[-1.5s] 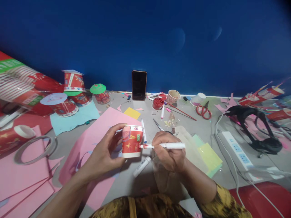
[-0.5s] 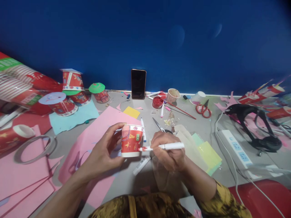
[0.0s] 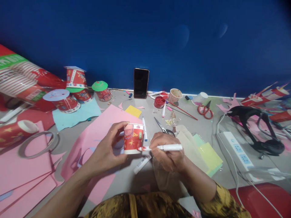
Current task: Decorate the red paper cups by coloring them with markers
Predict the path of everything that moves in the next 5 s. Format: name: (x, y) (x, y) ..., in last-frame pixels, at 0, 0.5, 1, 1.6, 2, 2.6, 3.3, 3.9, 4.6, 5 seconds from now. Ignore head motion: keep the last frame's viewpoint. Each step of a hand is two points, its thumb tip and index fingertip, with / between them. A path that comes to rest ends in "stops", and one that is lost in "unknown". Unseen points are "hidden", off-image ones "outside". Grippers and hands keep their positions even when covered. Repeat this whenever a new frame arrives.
white acrylic marker with red tip: (161, 148) (162, 147) (163, 147) (167, 143) (166, 142) (166, 144) (168, 142) (162, 143) (158, 147) (156, 148)
right hand: (151, 148)/(149, 153) (152, 146)/(150, 154) (153, 146)/(151, 153) (159, 142)/(156, 148) (158, 141)/(155, 146) (158, 143)/(154, 148) (160, 140)/(156, 145) (154, 143)/(150, 147) (148, 147)/(146, 152) (146, 148)/(144, 153)

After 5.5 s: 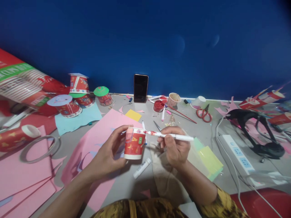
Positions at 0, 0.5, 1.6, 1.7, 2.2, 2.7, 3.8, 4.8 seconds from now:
red patterned paper cup: (135, 144) (128, 133) (131, 139) (132, 139) (132, 139) (132, 138) (132, 137) (131, 133)
white acrylic marker with red tip: (170, 136) (165, 126) (149, 147) (148, 147) (151, 145) (155, 143) (162, 135) (152, 134)
left hand: (131, 158)/(131, 129) (128, 145)/(122, 123) (124, 152)/(129, 127) (125, 152)/(129, 127) (125, 153)/(129, 128) (127, 152)/(128, 127) (131, 149)/(126, 125) (130, 144)/(132, 126)
right hand: (165, 135)/(161, 134) (164, 122)/(161, 126) (140, 147)/(137, 148) (139, 148)/(137, 148) (143, 143)/(142, 147) (147, 141)/(146, 144) (157, 134)/(155, 135) (133, 151)/(146, 123)

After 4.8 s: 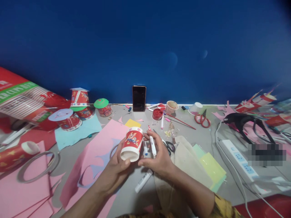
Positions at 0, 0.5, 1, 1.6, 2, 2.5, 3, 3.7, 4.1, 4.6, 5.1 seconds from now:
red patterned paper cup: (132, 144) (132, 152) (131, 152) (129, 149) (130, 148) (132, 150) stops
white acrylic marker with red tip: (152, 144) (146, 146) (148, 144) (165, 141) (162, 155) (159, 158) (159, 158) (162, 155) (164, 154) (162, 159) (162, 160)
left hand: (131, 156)/(132, 136) (134, 163)/(126, 133) (134, 164)/(128, 138) (131, 164)/(124, 136) (134, 162)/(123, 137) (137, 164)/(125, 138) (138, 166)/(127, 139) (137, 162)/(125, 139) (134, 164)/(124, 139) stops
right hand: (134, 163)/(146, 133) (133, 171)/(137, 138) (132, 178)/(139, 136) (163, 142)/(153, 136) (152, 156)/(150, 157) (149, 158)/(146, 162) (148, 158)/(147, 162) (154, 153)/(153, 159) (155, 152)/(153, 157) (152, 156)/(150, 163) (151, 157)/(150, 165)

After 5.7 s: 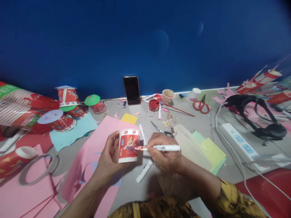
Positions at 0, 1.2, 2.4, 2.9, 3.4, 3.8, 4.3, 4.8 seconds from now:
red patterned paper cup: (129, 145) (113, 138) (104, 137) (108, 139) (113, 141) (132, 162) (135, 142) (134, 141)
white acrylic marker with red tip: (157, 148) (149, 130) (148, 126) (162, 115) (164, 115) stops
left hand: (135, 158)/(121, 134) (107, 136)/(120, 132) (101, 135)/(109, 129) unknown
right hand: (147, 149)/(145, 154) (146, 135)/(143, 127) (154, 128)/(148, 126) (166, 117)/(162, 113) (161, 119)/(159, 111) (138, 181)/(121, 134) (141, 162)/(131, 122) (137, 151)/(131, 126)

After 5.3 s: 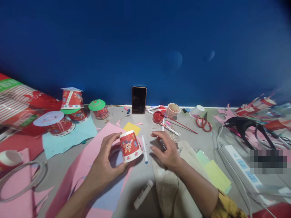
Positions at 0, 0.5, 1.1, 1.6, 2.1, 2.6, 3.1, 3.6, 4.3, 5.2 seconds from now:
red patterned paper cup: (130, 147) (129, 146) (123, 141) (124, 140) (123, 140) (123, 143) (123, 143) (126, 148) (128, 150) (129, 151)
white acrylic marker with red tip: (170, 129) (170, 129) (170, 129) (170, 129) (168, 128) (164, 131) (157, 140) (153, 168) (153, 170) (152, 172)
left hand: (126, 157)/(122, 135) (126, 158)/(120, 134) (125, 150)/(113, 134) (123, 149)/(113, 133) (125, 150)/(114, 133) (125, 152)/(115, 134) (125, 152)/(116, 134) (125, 157)/(120, 135) (129, 158)/(124, 136) (129, 159)/(125, 138)
right hand: (151, 147)/(151, 135) (152, 144)/(148, 146) (149, 145)/(147, 147) (171, 129)/(169, 127) (170, 131)/(169, 130) (164, 133)/(160, 129) (156, 146)/(153, 141) (151, 165)/(147, 165) (149, 165)/(145, 167) (148, 166)/(146, 168)

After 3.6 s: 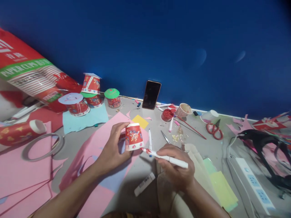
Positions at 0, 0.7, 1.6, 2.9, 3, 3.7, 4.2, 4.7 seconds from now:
white acrylic marker with red tip: (165, 157) (164, 162) (164, 163) (164, 163) (164, 163) (177, 159) (177, 159) (183, 157)
left hand: (132, 146)/(130, 124) (135, 147)/(133, 126) (135, 148)/(135, 127) (138, 150)/(136, 128) (138, 150)/(135, 128) (133, 151)/(134, 126) (136, 151)/(135, 126) (138, 152)/(135, 126)
right hand: (158, 157)/(154, 156) (156, 157)/(151, 158) (155, 157)/(152, 159) (154, 158)/(151, 159) (154, 157)/(152, 159) (164, 152)/(160, 156) (162, 153)/(158, 157) (166, 151)/(162, 155)

